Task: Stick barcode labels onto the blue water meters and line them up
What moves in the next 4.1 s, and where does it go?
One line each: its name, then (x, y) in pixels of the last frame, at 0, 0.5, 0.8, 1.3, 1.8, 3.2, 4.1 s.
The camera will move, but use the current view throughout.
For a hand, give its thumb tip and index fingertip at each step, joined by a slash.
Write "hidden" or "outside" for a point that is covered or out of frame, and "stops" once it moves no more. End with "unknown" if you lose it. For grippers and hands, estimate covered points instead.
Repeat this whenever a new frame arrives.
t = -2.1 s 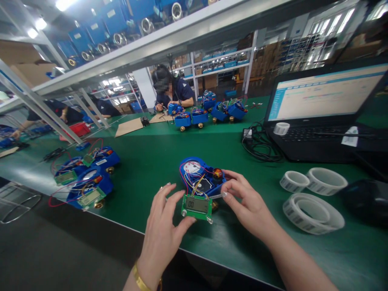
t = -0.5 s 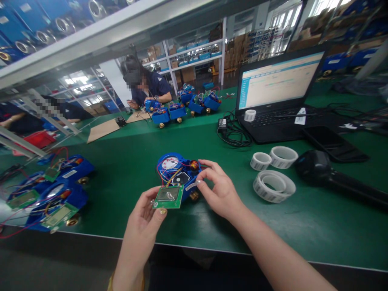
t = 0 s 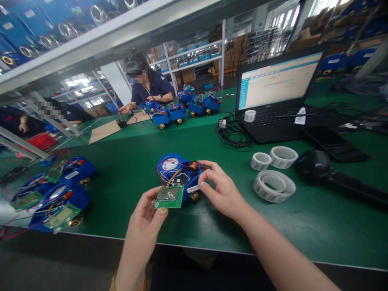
left hand: (167, 202)/(162, 191) (167, 203)/(161, 191) (167, 203)/(160, 191) (172, 209)/(164, 194) (179, 215)/(170, 196) (180, 215)/(168, 199) (181, 217)/(168, 200)
right hand: (201, 183)/(200, 187) (201, 183)/(198, 185) (201, 182)/(198, 185) (199, 183)/(198, 186) (192, 187)/(197, 188) (195, 181)/(194, 176) (195, 181)/(195, 176)

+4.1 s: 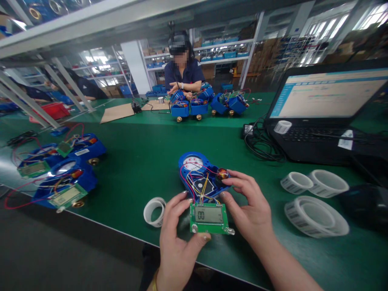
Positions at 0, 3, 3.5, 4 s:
blue water meter with display board: (201, 179) (115, 137) stops
blue water meter with display board: (180, 109) (175, 110) (177, 116) (190, 152)
right hand: (224, 190)/(224, 184) (179, 110)/(181, 115) (180, 114)/(183, 116) (200, 150)/(202, 157)

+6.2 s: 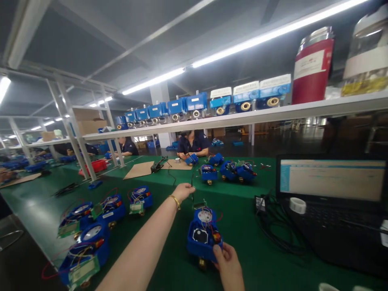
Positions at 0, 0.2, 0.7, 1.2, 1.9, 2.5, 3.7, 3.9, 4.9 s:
blue water meter with display board: (204, 236) (204, 235) (208, 240) (214, 259) (214, 246) (215, 243) (215, 244) (216, 243) (215, 246)
thin black cable: (192, 181) (174, 180) (181, 183) stops
left hand: (196, 186)/(194, 187) (175, 179)/(173, 179) (186, 213)/(189, 222) (181, 250)/(185, 256) (197, 253)/(195, 261) (200, 257)/(199, 264) (204, 256)/(204, 255) (209, 251)/(207, 267) (203, 264)/(201, 254)
right hand: (215, 242)/(219, 244) (216, 242)/(221, 245) (221, 246)/(224, 250) (236, 266)/(237, 266) outside/(224, 272) outside/(226, 272) (232, 285)/(231, 277) (239, 273)/(237, 283) (232, 286)/(228, 273)

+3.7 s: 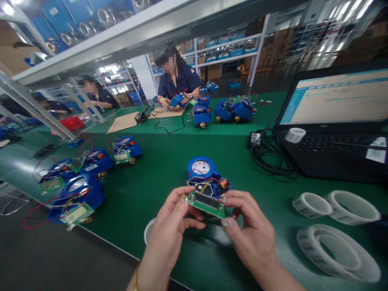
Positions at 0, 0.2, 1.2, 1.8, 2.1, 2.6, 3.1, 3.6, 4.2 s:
blue water meter with display board: (205, 182) (206, 181) (204, 183) (202, 184) (202, 184) (201, 188) (200, 196) stops
small roll of barcode labels: (150, 232) (150, 232) (150, 232) (150, 232) (150, 232) (158, 236) (158, 270) (158, 288) (153, 274)
left hand: (191, 196)/(192, 192) (197, 190)/(195, 202) (190, 202)/(188, 192) (185, 210)/(183, 194) (184, 210)/(184, 194) (154, 250)/(157, 242) (154, 290)/(160, 286) outside outside/(154, 277)
right hand: (223, 214)/(221, 206) (231, 203)/(226, 209) (221, 214)/(218, 203) (218, 219)/(213, 202) (217, 219)/(213, 203) (212, 224)/(211, 208) outside outside/(172, 280) outside/(179, 260)

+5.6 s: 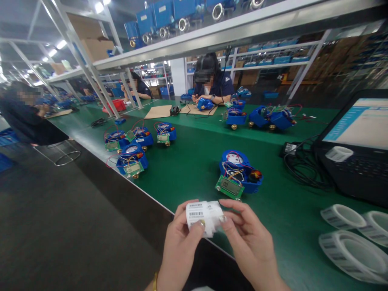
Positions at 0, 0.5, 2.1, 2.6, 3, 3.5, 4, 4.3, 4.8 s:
small roll of barcode labels: (199, 217) (196, 217) (199, 222) (195, 218) (192, 215) (170, 190) stops
barcode label: hidden hidden hidden hidden hidden (261, 206) (258, 191) (247, 187) (240, 183)
left hand: (201, 221)/(204, 211) (197, 217)/(199, 205) (200, 226)/(205, 218) unknown

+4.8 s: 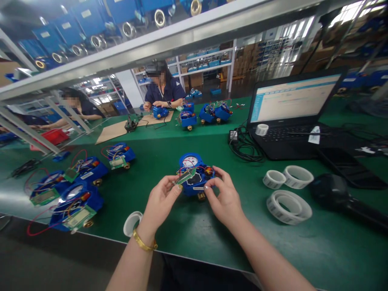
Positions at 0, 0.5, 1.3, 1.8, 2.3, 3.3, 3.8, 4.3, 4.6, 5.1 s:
blue water meter with display board: (195, 175) (197, 175) (192, 174) (172, 180) (109, 188) (113, 188) stops
blue water meter with display board: (189, 120) (189, 120) (189, 120) (189, 120) (189, 120) (179, 136) (174, 144) (182, 178) (184, 192) (186, 194)
left hand: (182, 184)/(181, 180) (183, 184)/(181, 180) (185, 188)/(183, 182) (174, 194)/(172, 189) (104, 194)/(103, 194) unknown
right hand: (208, 187)/(206, 189) (209, 186)/(207, 189) (198, 183)/(209, 184) (191, 180)/(191, 168) (121, 188)/(123, 175) unknown

